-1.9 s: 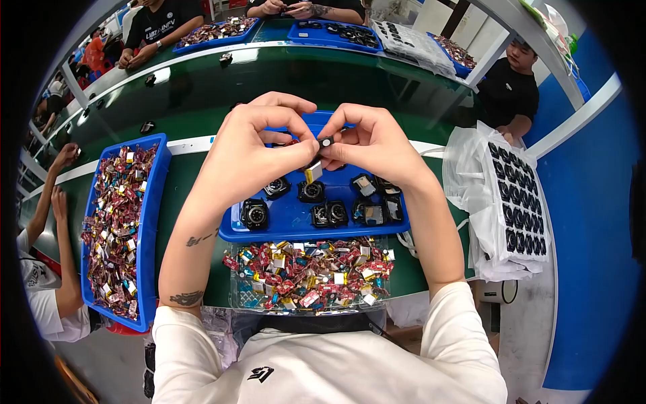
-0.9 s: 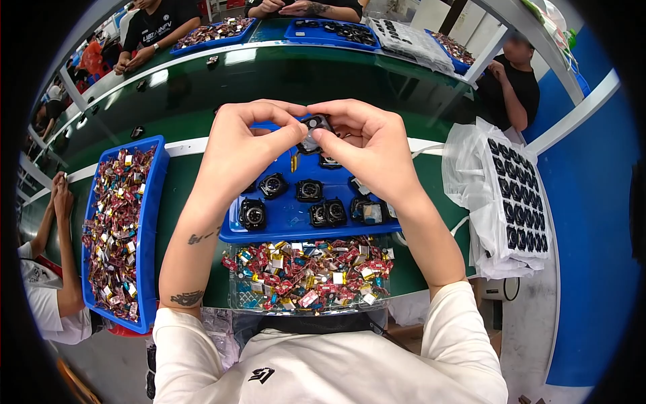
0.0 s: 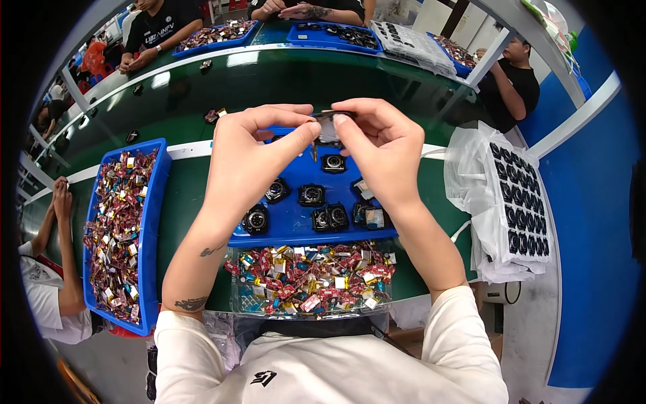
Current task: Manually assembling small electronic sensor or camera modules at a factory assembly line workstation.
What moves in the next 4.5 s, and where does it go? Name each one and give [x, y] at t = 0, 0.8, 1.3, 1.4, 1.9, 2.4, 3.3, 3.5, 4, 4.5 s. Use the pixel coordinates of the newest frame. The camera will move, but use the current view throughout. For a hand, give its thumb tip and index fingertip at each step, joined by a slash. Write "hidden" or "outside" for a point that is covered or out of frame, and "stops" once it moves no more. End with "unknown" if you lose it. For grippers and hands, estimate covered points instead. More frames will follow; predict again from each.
black camera housing with attached circuit board and battery: [328, 128] [335, 126] [331, 126] hidden hidden hidden hidden hidden [230, 109] [230, 109]
left hand: [311, 129]/[309, 124] [332, 133]/[320, 129] [333, 135]/[311, 140] [328, 125]/[310, 130] [312, 120]/[302, 129] [308, 99]/[294, 125] [310, 115]/[294, 132] [311, 118]/[295, 136] [315, 121]/[297, 140] [320, 127]/[309, 127]
right hand: [340, 119]/[337, 108] [350, 131]/[357, 120] [356, 123]/[351, 112] [351, 107]/[347, 99] [303, 100]/[307, 102] [279, 210]/[268, 180] [288, 227]/[270, 205] [286, 263]/[271, 245] [295, 278]/[283, 266] [338, 171]/[328, 166]

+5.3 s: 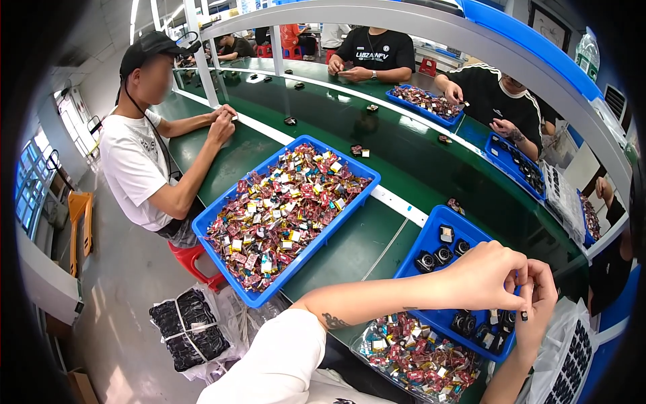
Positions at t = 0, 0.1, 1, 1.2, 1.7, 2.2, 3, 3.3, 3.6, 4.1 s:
red circuit board with wired battery: [524, 309] [527, 305] [509, 276] [509, 277] [520, 275] [523, 275] [507, 270] [511, 263] [512, 268] [514, 261]
left hand: [519, 303]/[513, 286] [519, 310]/[511, 294] [514, 267]/[508, 264] [516, 261]/[512, 258] [516, 275]/[523, 265] [517, 272]/[515, 264] [513, 279]/[512, 270] [523, 275]/[518, 273] [522, 281]/[518, 281] [528, 278]/[526, 277]
right hand: [528, 274]/[523, 268] [534, 274]/[527, 265] [521, 268]/[514, 259] [515, 277]/[510, 270] [520, 278]/[522, 254] [529, 277]/[544, 262] [532, 272]/[530, 268] [537, 281]/[534, 286] [539, 289]/[532, 293] [455, 338]/[462, 330]

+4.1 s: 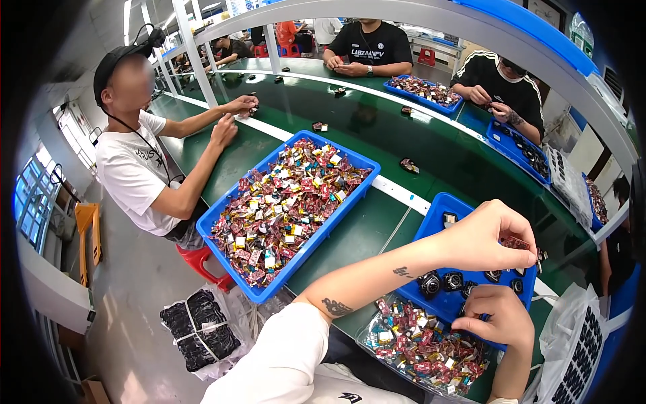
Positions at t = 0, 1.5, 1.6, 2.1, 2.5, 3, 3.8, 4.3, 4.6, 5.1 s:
red circuit board with wired battery: [516, 243] [549, 251] [549, 250] [543, 249] [546, 257] [545, 263] [488, 182] [465, 197] [467, 195] [452, 189]
black camera housing: [452, 281] [515, 248] [516, 249] [523, 247] [530, 247] [538, 250] [480, 176] [460, 195] [461, 192] [447, 187]
left hand: [531, 261]/[529, 259] [504, 239]/[497, 237] [503, 240]/[496, 238] [502, 234]/[497, 234] [508, 239]/[505, 236] [517, 250]/[514, 245] [470, 168]/[460, 162] [456, 190]/[447, 182] [458, 176]/[454, 175] [443, 202]/[440, 197]
right hand: [460, 326]/[468, 317] [498, 250]/[500, 230] [499, 250]/[502, 229] [502, 248]/[506, 229] [518, 243]/[518, 232] [525, 245]/[529, 238] [526, 210]/[529, 204] [500, 224]/[509, 221] [503, 227]/[511, 222] [522, 240]/[531, 236]

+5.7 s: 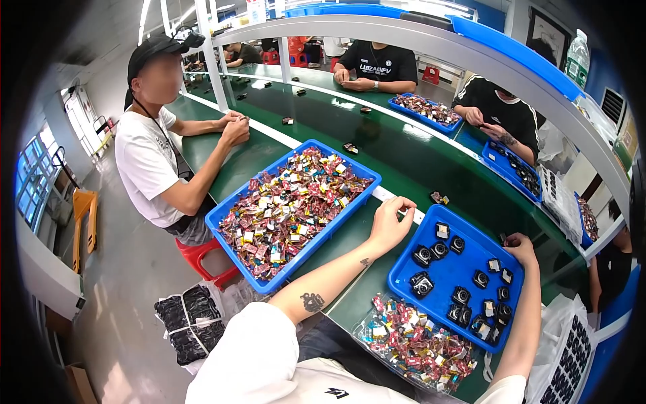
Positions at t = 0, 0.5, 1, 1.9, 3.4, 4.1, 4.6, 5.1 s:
red circuit board with wired battery: hidden hidden hidden hidden [450, 320] [492, 307] [490, 304] [487, 316]
left hand: [412, 209]/[412, 207] [414, 211]/[416, 208] [414, 213]/[414, 211] [415, 219]/[414, 220] [503, 274]/[505, 269] [465, 313]/[475, 306] [477, 298]/[479, 293] [475, 309]/[481, 304]
right hand: [504, 251]/[509, 240] [498, 243]/[505, 227] [491, 236]/[499, 232] [482, 280]/[486, 271] [459, 317]/[460, 312] [510, 297]/[506, 293] [510, 297]/[506, 293] [508, 306]/[506, 299]

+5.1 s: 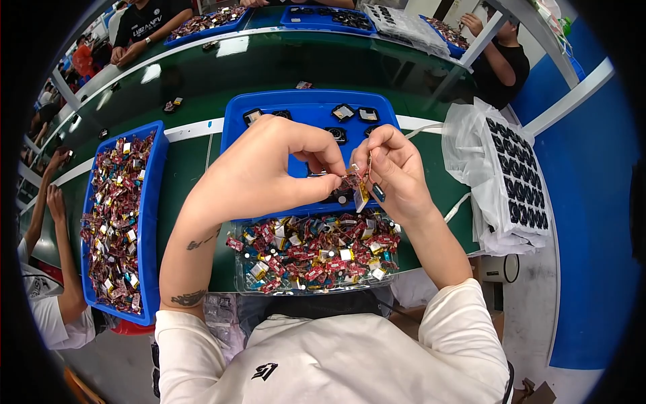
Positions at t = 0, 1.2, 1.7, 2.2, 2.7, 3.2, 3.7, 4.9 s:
red circuit board with wired battery: [354, 181] [342, 176] [333, 149] [341, 116] [314, 121] [301, 94] [314, 113] [310, 107]
left hand: [328, 184]/[333, 172] [328, 173]/[335, 169] [322, 147]/[325, 142] [320, 165]/[312, 140] [302, 121]/[299, 118] [303, 112]/[314, 83] [303, 119]/[303, 115] [329, 114]/[330, 117]
right hand: [377, 151]/[369, 144] [361, 188]/[368, 182] [368, 172]/[371, 168] [328, 119]/[331, 99] [324, 111]/[320, 100] [340, 91]/[336, 78] [328, 110]/[328, 104] [329, 180]/[325, 150]

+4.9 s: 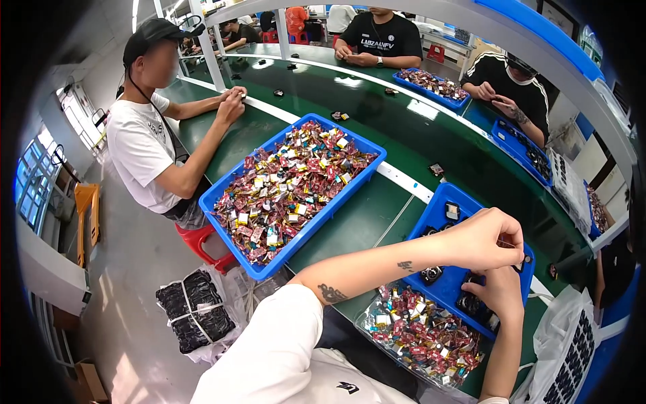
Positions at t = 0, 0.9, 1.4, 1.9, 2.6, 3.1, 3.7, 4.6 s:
red circuit board with wired battery: [508, 242] [471, 218] [461, 218] [464, 222] [493, 231] [493, 240] [492, 246] [465, 187]
black camera housing: hidden [501, 241] [494, 241] [493, 237] [505, 235] [509, 240] [500, 242] [462, 185]
left hand: [516, 257]/[512, 257] [508, 238]/[505, 236] [497, 237]/[495, 234] [498, 236]/[496, 234] [506, 247]/[502, 239] [509, 251]/[503, 249] [508, 242]/[504, 236] [471, 172]/[461, 169]
right hand: [467, 291]/[479, 269] [508, 245]/[512, 224] [502, 246]/[503, 228] [504, 244]/[504, 233] [524, 241]/[524, 229] [525, 244]/[528, 237] [518, 251]/[521, 242] [573, 253]/[571, 246]

